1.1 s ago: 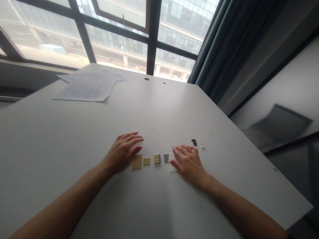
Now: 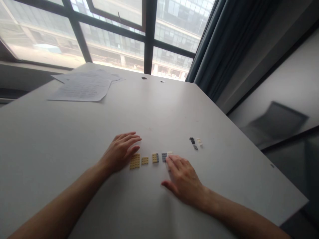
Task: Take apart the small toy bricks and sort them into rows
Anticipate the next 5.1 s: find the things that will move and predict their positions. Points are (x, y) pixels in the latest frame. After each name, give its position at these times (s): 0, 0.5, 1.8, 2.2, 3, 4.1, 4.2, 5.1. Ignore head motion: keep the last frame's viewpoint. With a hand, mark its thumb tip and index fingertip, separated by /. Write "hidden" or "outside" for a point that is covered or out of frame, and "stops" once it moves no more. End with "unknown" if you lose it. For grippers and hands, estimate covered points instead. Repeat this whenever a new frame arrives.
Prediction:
group of gray and white bricks: (166, 157) (189, 154) (204, 151) stops
flat white toy plate: (171, 165) (171, 165) (171, 165) hidden hidden (210, 164) stops
tan and gray bricks: (156, 158) (156, 158) (156, 158) (156, 158) (191, 157) (199, 155) stops
left hand: (139, 147)/(141, 140) (139, 147)/(142, 141) (142, 160)/(146, 138) (140, 198)/(155, 158) (189, 188)/(193, 157) (118, 155)/(121, 129) (123, 190)/(131, 149) (138, 222)/(154, 180)
right hand: (162, 181)/(166, 158) (187, 173)/(185, 157) (171, 191)/(174, 163) (157, 199)/(164, 162) (197, 191)/(199, 162) (247, 158)/(229, 140) (229, 181)/(214, 140) (177, 206)/(167, 174)

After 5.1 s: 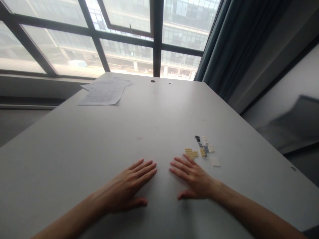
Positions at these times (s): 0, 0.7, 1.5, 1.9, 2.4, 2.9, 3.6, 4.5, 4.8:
pile of small toy bricks: (203, 151) (163, 152) (112, 149) (104, 146) (101, 144) (96, 144) (96, 144) (132, 141) (161, 137)
group of tan plates: (189, 153) (160, 155) hidden hidden hidden hidden hidden hidden hidden
left hand: (146, 205)/(159, 172) (139, 183)/(139, 148) (112, 152)/(114, 138) (101, 148)/(97, 135) (109, 153)/(103, 136) (60, 135)/(63, 126) unknown
right hand: (181, 197)/(171, 168) (160, 166)/(156, 143) (108, 164)/(112, 138) (108, 159)/(115, 133) (102, 151)/(105, 136) (166, 124)/(158, 120) (178, 193)/(168, 160) (170, 172)/(167, 158) (159, 152)/(167, 133)

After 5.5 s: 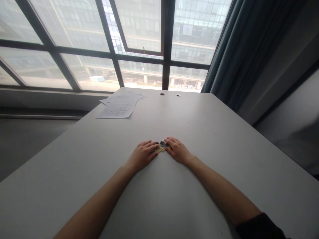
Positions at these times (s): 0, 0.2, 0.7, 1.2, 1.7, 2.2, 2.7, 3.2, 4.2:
thin tan toy strip: hidden hidden hidden (159, 146) (164, 159) (165, 159) (163, 160) (165, 158) (167, 163)
left hand: (158, 153)/(160, 145) (158, 150)/(160, 143) (154, 146)/(154, 146) (157, 148)/(157, 149) (160, 159)/(159, 159) (161, 160)/(160, 160) (159, 158)/(159, 158) (161, 160)/(161, 158) (167, 169)/(166, 161)
right hand: (165, 149)/(163, 141) (166, 146)/(165, 138) (172, 156)/(169, 148) (172, 153)/(170, 147) (169, 159)/(169, 159) (171, 158)/(170, 159) (166, 163)/(167, 162) (170, 158)/(169, 155) (169, 161)/(167, 156)

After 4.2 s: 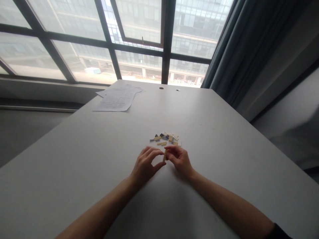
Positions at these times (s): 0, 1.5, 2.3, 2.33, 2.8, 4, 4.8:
thin tan toy strip: (165, 156) (154, 157) stops
left hand: (165, 162)/(164, 154) (154, 165)/(154, 153) (153, 163)/(153, 152) (153, 163)/(153, 152) (158, 154)/(159, 152) (161, 156)/(163, 155) (152, 164)/(153, 151)
right hand: (167, 154)/(165, 149) (159, 153)/(159, 144) (158, 150)/(158, 143) (158, 149)/(158, 143) (161, 158)/(159, 146) (160, 159)/(159, 148) (155, 165)/(157, 151)

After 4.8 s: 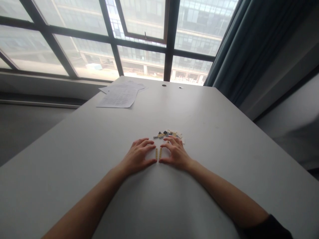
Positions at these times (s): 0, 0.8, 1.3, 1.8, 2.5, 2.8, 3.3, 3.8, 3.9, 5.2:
wide tan toy plate: hidden hidden (161, 136) (161, 136) (161, 136) (161, 137) (161, 141) (161, 148) (161, 149) (151, 152)
left hand: (156, 160)/(156, 148) (157, 159)/(158, 149) (157, 159)/(158, 145) (157, 157)/(157, 145) (156, 155)/(156, 145) (155, 154)/(157, 145) (157, 152)/(161, 145) (160, 155)/(159, 151) (161, 157)/(159, 153) (154, 157)/(154, 146)
right hand: (159, 162)/(160, 148) (160, 159)/(159, 149) (171, 145)/(170, 135) (173, 138)/(173, 133) (165, 134)/(163, 135) (165, 136)/(163, 136) (162, 146)/(161, 146) (164, 148)/(163, 141) (163, 149)/(162, 143) (162, 153)/(160, 146)

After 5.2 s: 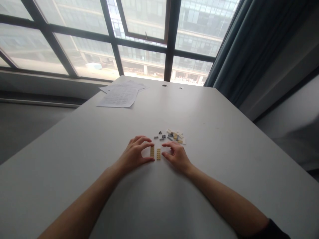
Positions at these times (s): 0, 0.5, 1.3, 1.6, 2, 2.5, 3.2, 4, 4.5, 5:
tan toy brick: (175, 136) (175, 136) (175, 136) (175, 136) (175, 136) (175, 136) (175, 135) (166, 152) (167, 151) (166, 154)
left hand: (154, 157)/(155, 146) (155, 162)/(157, 147) (156, 161)/(156, 149) (156, 160)/(157, 148) (156, 160)/(158, 149) (156, 161)/(158, 150) (156, 158)/(158, 146) (163, 155)/(165, 150) (162, 155)/(163, 153) (164, 164)/(166, 153)
right hand: (163, 153)/(161, 146) (160, 160)/(159, 148) unknown

